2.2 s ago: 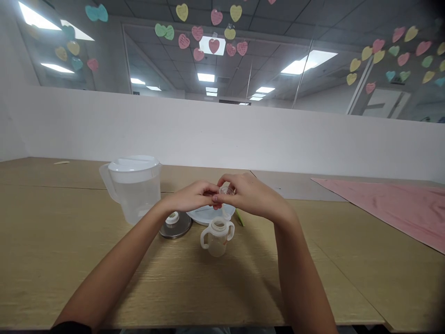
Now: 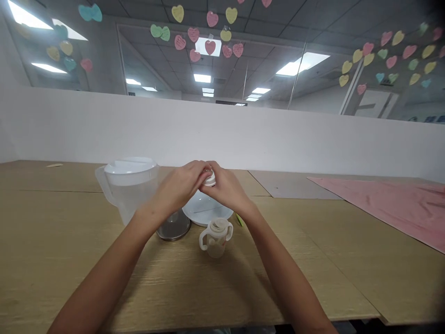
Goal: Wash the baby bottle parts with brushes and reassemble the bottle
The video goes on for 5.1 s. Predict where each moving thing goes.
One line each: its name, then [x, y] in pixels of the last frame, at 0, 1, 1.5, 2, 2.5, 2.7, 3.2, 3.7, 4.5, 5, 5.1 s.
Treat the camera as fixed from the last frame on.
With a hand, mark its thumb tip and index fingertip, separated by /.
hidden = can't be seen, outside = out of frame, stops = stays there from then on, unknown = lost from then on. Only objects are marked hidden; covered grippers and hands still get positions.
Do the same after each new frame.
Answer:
white screw collar ring: [209, 180] [222, 181] [220, 224] stops
clear silicone nipple: [210, 173] [221, 173] [222, 217] [218, 217] stops
left hand: [208, 173]/[209, 173] [212, 177]/[214, 165] [221, 238]/[213, 207] [220, 239]/[211, 220] [217, 236]/[210, 213] [217, 237]/[213, 213] [216, 239]/[213, 210] [218, 238]/[211, 216] [215, 236]/[213, 211] stops
right hand: [201, 184]/[202, 170] [210, 182]/[218, 179] [213, 229]/[218, 212] [217, 228]/[221, 218] [225, 223]/[218, 215] [222, 225]/[218, 216] [223, 223]/[215, 215] [226, 233]/[226, 225] [219, 229]/[219, 209] [220, 229]/[219, 217] [219, 230]/[220, 217]

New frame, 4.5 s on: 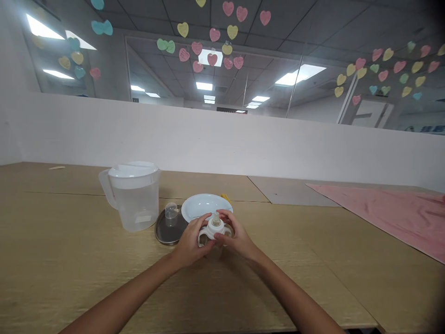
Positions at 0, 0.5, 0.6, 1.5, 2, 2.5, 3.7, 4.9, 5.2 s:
white screw collar ring: [216, 225] [216, 226] [216, 226] [216, 226] [216, 226] [216, 226] [217, 228] [217, 231] [218, 235]
clear bottle cap: [171, 214] [171, 214] [171, 214] [171, 214] [173, 213] [174, 212] [217, 220] [219, 221] [218, 227]
left hand: [214, 240]/[212, 215] [214, 240]/[212, 214] [214, 240]/[212, 214] [215, 240]/[214, 218] [178, 205]/[181, 199] [176, 218]/[178, 208] [217, 229]/[213, 209] [219, 242]/[206, 208] [221, 247]/[218, 219]
right hand: [217, 233]/[218, 213] [218, 232]/[218, 221] [218, 234]/[218, 221] [218, 234]/[218, 213] [217, 236]/[218, 214] [218, 235]/[217, 215] [215, 233]/[215, 225] [219, 227]/[222, 211] [235, 226]/[241, 213]

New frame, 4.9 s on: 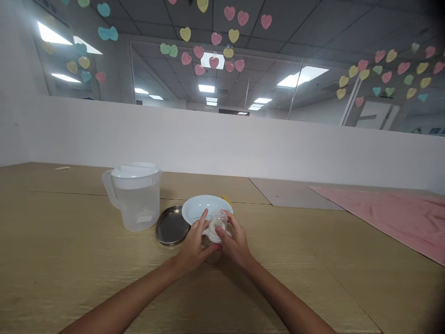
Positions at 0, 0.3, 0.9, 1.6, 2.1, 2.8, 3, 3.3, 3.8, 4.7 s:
baby bottle with white handles: [214, 247] [215, 250] [204, 241] [209, 239] [208, 242] [207, 242] [208, 243] [211, 244] [206, 246] [211, 244]
white screw collar ring: [216, 232] [218, 236] [214, 229] [213, 233] [212, 231] [212, 229] [212, 230] [213, 230] [213, 231] [223, 205]
clear silicone nipple: [218, 225] [218, 227] [214, 221] [213, 225] [213, 223] [213, 220] [213, 221] [214, 223] [215, 224] [231, 203]
clear bottle cap: [218, 222] [217, 228] [213, 219] [225, 200] hidden hidden hidden hidden hidden hidden
left hand: [218, 243]/[206, 209] [220, 248]/[218, 220] [216, 239]/[212, 215] [215, 243]/[212, 220] [215, 243]/[213, 221] [217, 243]/[208, 214] [216, 242]/[207, 212] [215, 244]/[207, 210] [217, 244]/[208, 211] [219, 244]/[215, 224]
right hand: [218, 228]/[221, 212] [234, 227]/[241, 214] unknown

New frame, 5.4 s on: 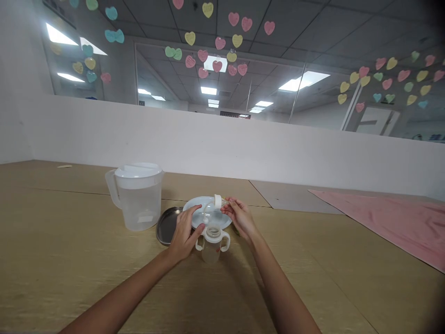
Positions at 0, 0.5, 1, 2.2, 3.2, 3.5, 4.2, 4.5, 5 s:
white screw collar ring: [218, 201] [215, 205] [218, 206] [202, 228] [201, 235] [202, 235] [200, 233] [198, 229] [199, 234]
clear silicone nipple: [225, 203] [222, 205] [225, 207] [207, 230] [205, 234] stops
left hand: [201, 223]/[201, 207] [201, 222]/[205, 214] [199, 220]/[203, 216] [203, 235]/[205, 217] [205, 242]/[206, 222] [206, 244]/[207, 222] [205, 240]/[204, 220] [203, 235]/[201, 218] [204, 243]/[203, 221]
right hand: [230, 199]/[227, 200] [226, 201]/[224, 203] [230, 199]/[227, 202] [193, 231]/[208, 226] [206, 228]/[203, 231] [207, 228]/[204, 233] unknown

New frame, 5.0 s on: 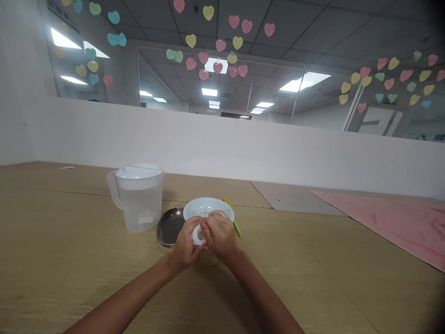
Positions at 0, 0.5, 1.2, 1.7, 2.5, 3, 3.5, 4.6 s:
white screw collar ring: [199, 236] [200, 236] [190, 218] [195, 220] [206, 222] stops
clear silicone nipple: [202, 235] [203, 234] [238, 209] [226, 215] hidden hidden hidden hidden
translucent pitcher with white lid: [140, 198] [140, 198] [140, 198] [140, 198] [140, 198] [145, 197] [149, 196] [163, 198]
left hand: [204, 245]/[203, 222] [205, 248]/[204, 222] [194, 225]/[192, 209] [198, 218]/[194, 214] [145, 196]/[131, 187] unknown
right hand: [204, 222]/[204, 232] [207, 221]/[204, 229] [245, 197]/[237, 207] [222, 214]/[221, 212] [225, 220]/[217, 216] [233, 213]/[227, 211] [238, 211]/[232, 210] [244, 211]/[238, 209]

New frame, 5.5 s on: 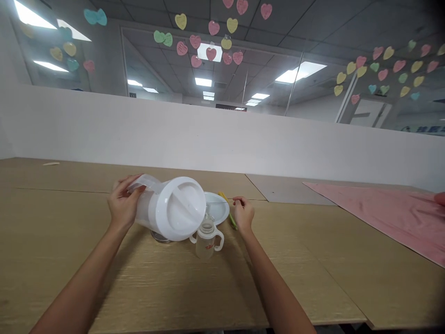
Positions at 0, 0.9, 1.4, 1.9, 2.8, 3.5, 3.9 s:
clear silicone nipple: hidden hidden hidden hidden [209, 187] [208, 176] [207, 177]
translucent pitcher with white lid: [169, 208] hidden hidden [132, 193] stops
yellow sponge brush with green handle: [230, 212] [230, 212] [230, 212] [230, 212] hidden [228, 184] [232, 184]
right hand: [238, 202]/[233, 200] [239, 206]/[234, 205] [236, 212]/[232, 213] [227, 217]/[229, 213] unknown

